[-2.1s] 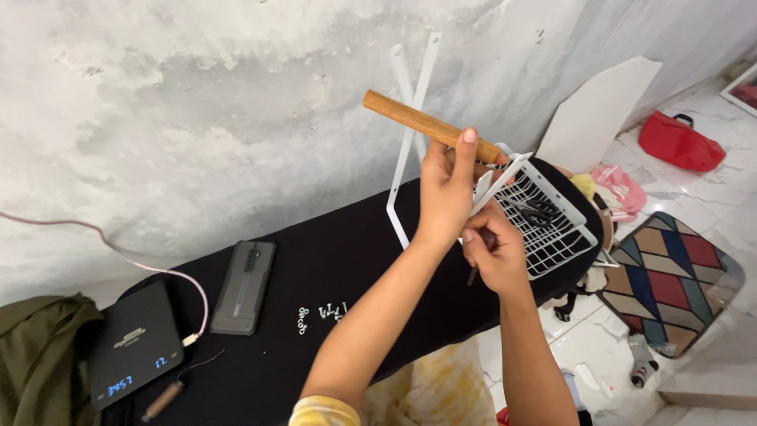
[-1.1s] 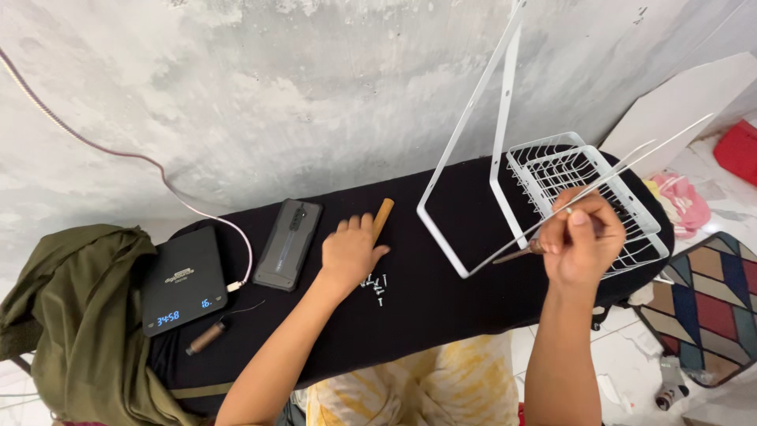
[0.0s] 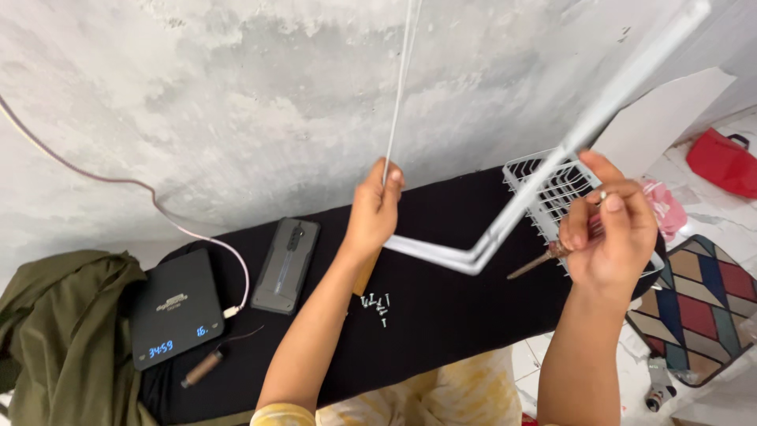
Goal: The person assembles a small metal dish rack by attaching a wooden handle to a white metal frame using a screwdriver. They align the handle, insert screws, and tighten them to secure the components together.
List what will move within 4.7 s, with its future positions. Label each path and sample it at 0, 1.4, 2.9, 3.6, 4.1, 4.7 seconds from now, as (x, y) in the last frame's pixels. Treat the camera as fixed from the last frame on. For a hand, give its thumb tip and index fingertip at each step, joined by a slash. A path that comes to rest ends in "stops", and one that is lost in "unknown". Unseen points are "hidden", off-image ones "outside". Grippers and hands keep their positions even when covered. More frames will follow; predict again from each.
pair of white U-shaped metal frames: (435, 253) (393, 226) (474, 283) (483, 268) (485, 266) (555, 321)
red-handled screwdriver: (554, 251) (416, 281) (424, 286) stops
left hand: (397, 171)/(399, 186) (324, 144)/(336, 161) (424, 198)/(442, 212) (424, 186)/(445, 186) (433, 196)/(441, 205) (474, 206)/(482, 218)
right hand: (613, 198)/(599, 204) (407, 323)/(407, 312) (513, 287)/(513, 258) (518, 279)/(523, 260) (523, 270)/(524, 257) (617, 311)/(594, 293)

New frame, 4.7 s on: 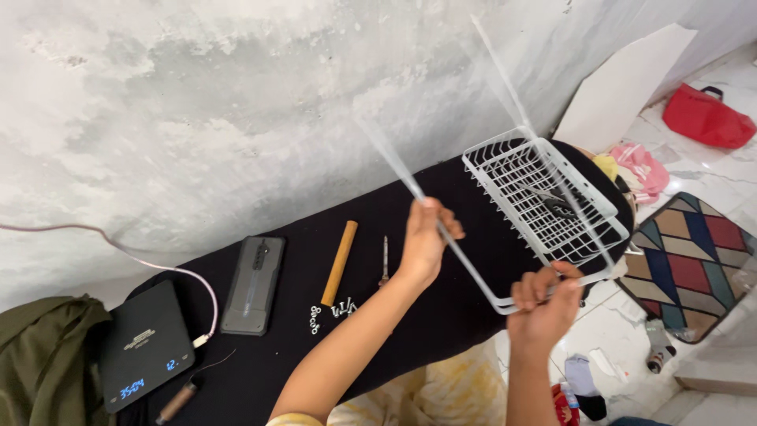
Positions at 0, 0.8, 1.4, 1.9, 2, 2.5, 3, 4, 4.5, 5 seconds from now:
wooden handle: (339, 263) (339, 263) (339, 263) (338, 256) (337, 255) (417, 246) (476, 214) (444, 217) stops
pair of white U-shaped metal frames: (520, 302) (588, 275) (590, 277) (585, 272) stops
left hand: (429, 199)/(439, 210) (485, 201)/(485, 219) (471, 226)/(456, 232) (354, 250)/(332, 222) (350, 253)/(334, 224) (425, 244)/(406, 214) (385, 268)/(373, 241) (429, 402)/(453, 370) (423, 375)/(456, 352) (333, 239)/(331, 220)
right hand: (578, 283)/(556, 268) (602, 263)/(599, 248) (593, 271)/(617, 254) (584, 275)/(623, 265) (551, 270)/(579, 253) (427, 283)/(428, 256) (488, 237)/(491, 217) (445, 368)/(375, 314) (432, 380)/(379, 330) (384, 302)/(382, 288)

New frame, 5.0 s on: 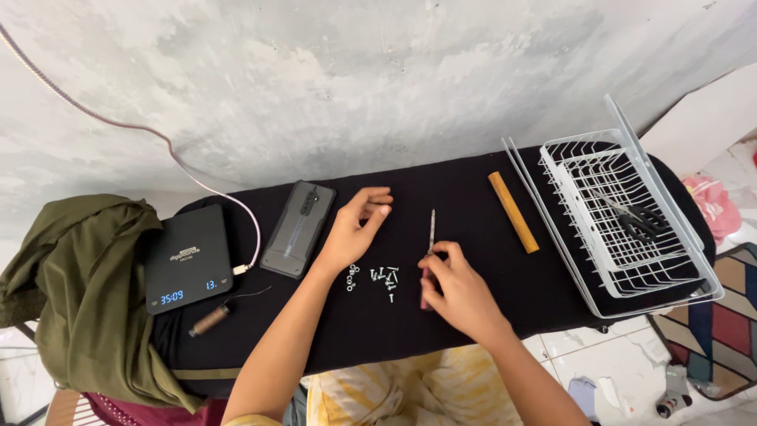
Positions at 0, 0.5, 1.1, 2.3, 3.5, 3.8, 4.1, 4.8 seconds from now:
red-handled screwdriver: (428, 260) (432, 239) stops
small silver screws: (386, 278) (386, 278) (385, 275) (398, 270) (396, 252) (389, 247) (381, 243) (377, 241)
left hand: (387, 208)/(388, 188) (385, 212)/(386, 197) (377, 206)/(376, 191) (396, 287)/(397, 262) (385, 257)/(391, 248) (385, 243)/(383, 234) (380, 258)/(382, 233) (373, 257)/(378, 226)
right hand: (423, 283)/(424, 269) (384, 290)/(395, 257) (394, 278)/(397, 262) (414, 260)/(411, 251) (415, 262)/(411, 251) (408, 252)/(404, 241) (401, 267)/(404, 258) (395, 242)/(398, 235)

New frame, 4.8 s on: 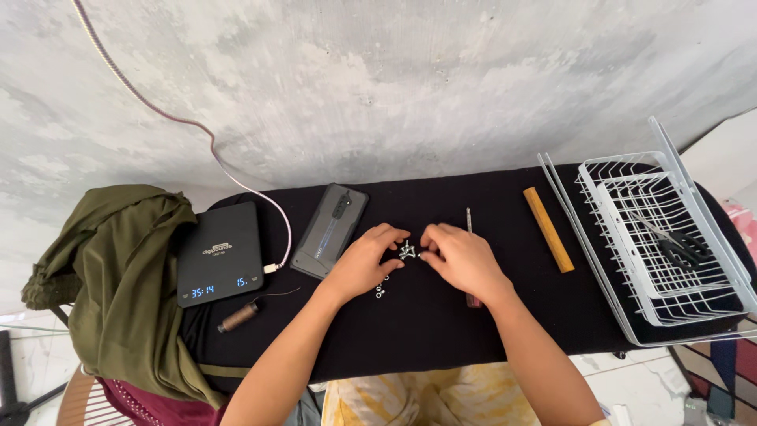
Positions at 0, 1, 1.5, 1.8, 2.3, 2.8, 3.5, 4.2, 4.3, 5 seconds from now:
wooden handle: (549, 230) (549, 230) (549, 230) (549, 230) (549, 230) (549, 230) (549, 230) (549, 230) (549, 230) (645, 232)
pair of white U-shaped metal frames: (700, 338) (700, 338) (700, 338) (700, 338) (700, 338) (686, 334) (702, 363) (545, 258) (527, 245) (482, 207)
red-handled screwdriver: (471, 254) (471, 254) (471, 254) (481, 254) (522, 264) stops
left hand: (401, 267)/(407, 237) (398, 268)/(406, 233) (398, 268)/(406, 231) (402, 262)/(404, 225) (396, 244)/(396, 213) (457, 266)/(464, 237) (533, 287)/(536, 264) (471, 158)/(480, 149) (460, 152)/(468, 140) (430, 135)/(430, 122)
right hand: (424, 254)/(428, 246) (420, 269)/(425, 258) (436, 253)/(441, 244) (459, 272)/(467, 259) (524, 288)/(537, 272) (722, 310)/outside outside (595, 252)/(594, 240) (565, 247)/(575, 235) (643, 250)/(661, 243)

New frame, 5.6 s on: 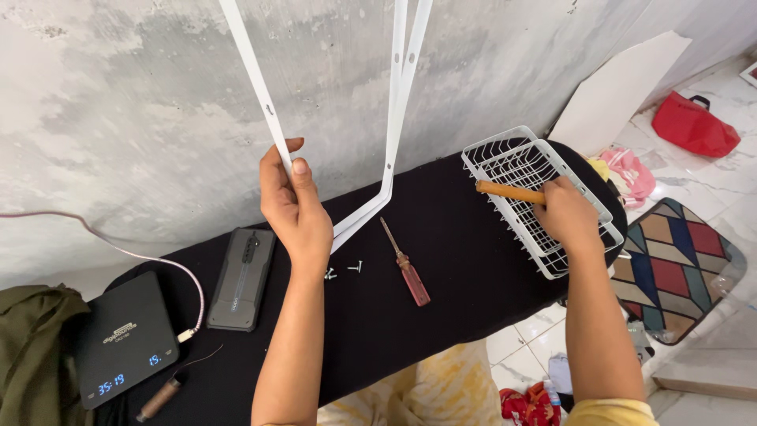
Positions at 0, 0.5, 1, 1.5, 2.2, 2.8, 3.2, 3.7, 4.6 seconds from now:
wooden handle: (518, 193) (523, 188) (603, 133) (558, 148) (562, 153) (554, 168) stops
pair of white U-shaped metal frames: (360, 218) (358, 215) (358, 212) (358, 211) (358, 210) (360, 208) (363, 205) (386, 205) (410, 207)
red-handled screwdriver: (405, 263) (405, 263) (405, 263) (405, 263) (405, 263) (405, 263) (408, 255) (561, 181) (536, 220)
black-handled scissors: hidden hidden (602, 196) (552, 206) (556, 201) stops
nested white wire baskets: (541, 202) (541, 202) (541, 202) (496, 212) (504, 208) stops
left hand: (299, 159)/(300, 143) (296, 158)/(295, 143) (298, 156)/(297, 141) (300, 156)/(299, 140) (300, 155)/(298, 141) (305, 151)/(304, 137) (309, 152)/(306, 137) (342, 161)/(338, 147) (388, 183)/(387, 177)
right hand: (537, 208)/(544, 197) (547, 196)/(553, 184) (593, 164)/(588, 169) (543, 181)/(539, 186) (557, 174)/(573, 171) (488, 226)/(490, 220) (407, 285)/(403, 260) (557, 203)/(571, 186) (486, 244)/(488, 236)

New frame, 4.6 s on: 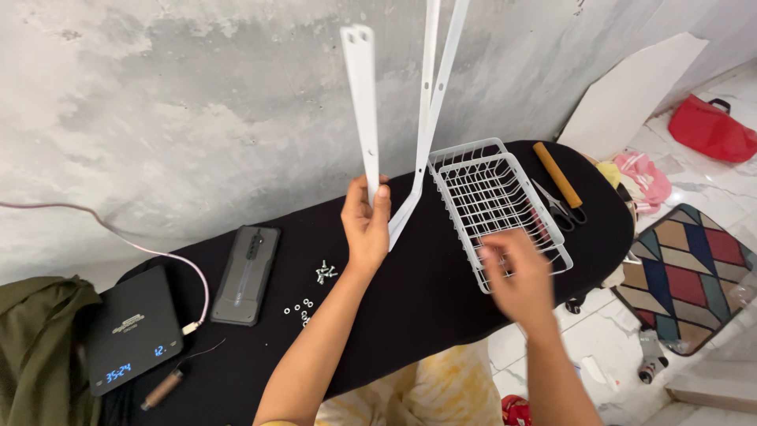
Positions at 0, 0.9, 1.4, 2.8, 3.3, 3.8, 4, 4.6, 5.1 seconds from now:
pair of white U-shaped metal frames: (405, 211) (405, 169) (408, 163) (406, 151) (407, 134) (409, 138) (410, 140) (411, 139) (412, 129)
left hand: (385, 186)/(384, 180) (393, 192)/(395, 184) (393, 190)/(401, 182) (397, 174)/(414, 165) (400, 170)/(412, 181) (399, 174)/(418, 168) (400, 175)/(417, 167) (398, 172)/(411, 174) (407, 164)/(416, 161)
right hand: (482, 248)/(484, 240) (382, 247)/(380, 234) (394, 241)/(392, 235) (413, 150)/(407, 148) (418, 147)/(393, 139) (414, 164)/(397, 157) (409, 166)/(398, 157) (412, 159)/(401, 152) (403, 163)/(389, 145)

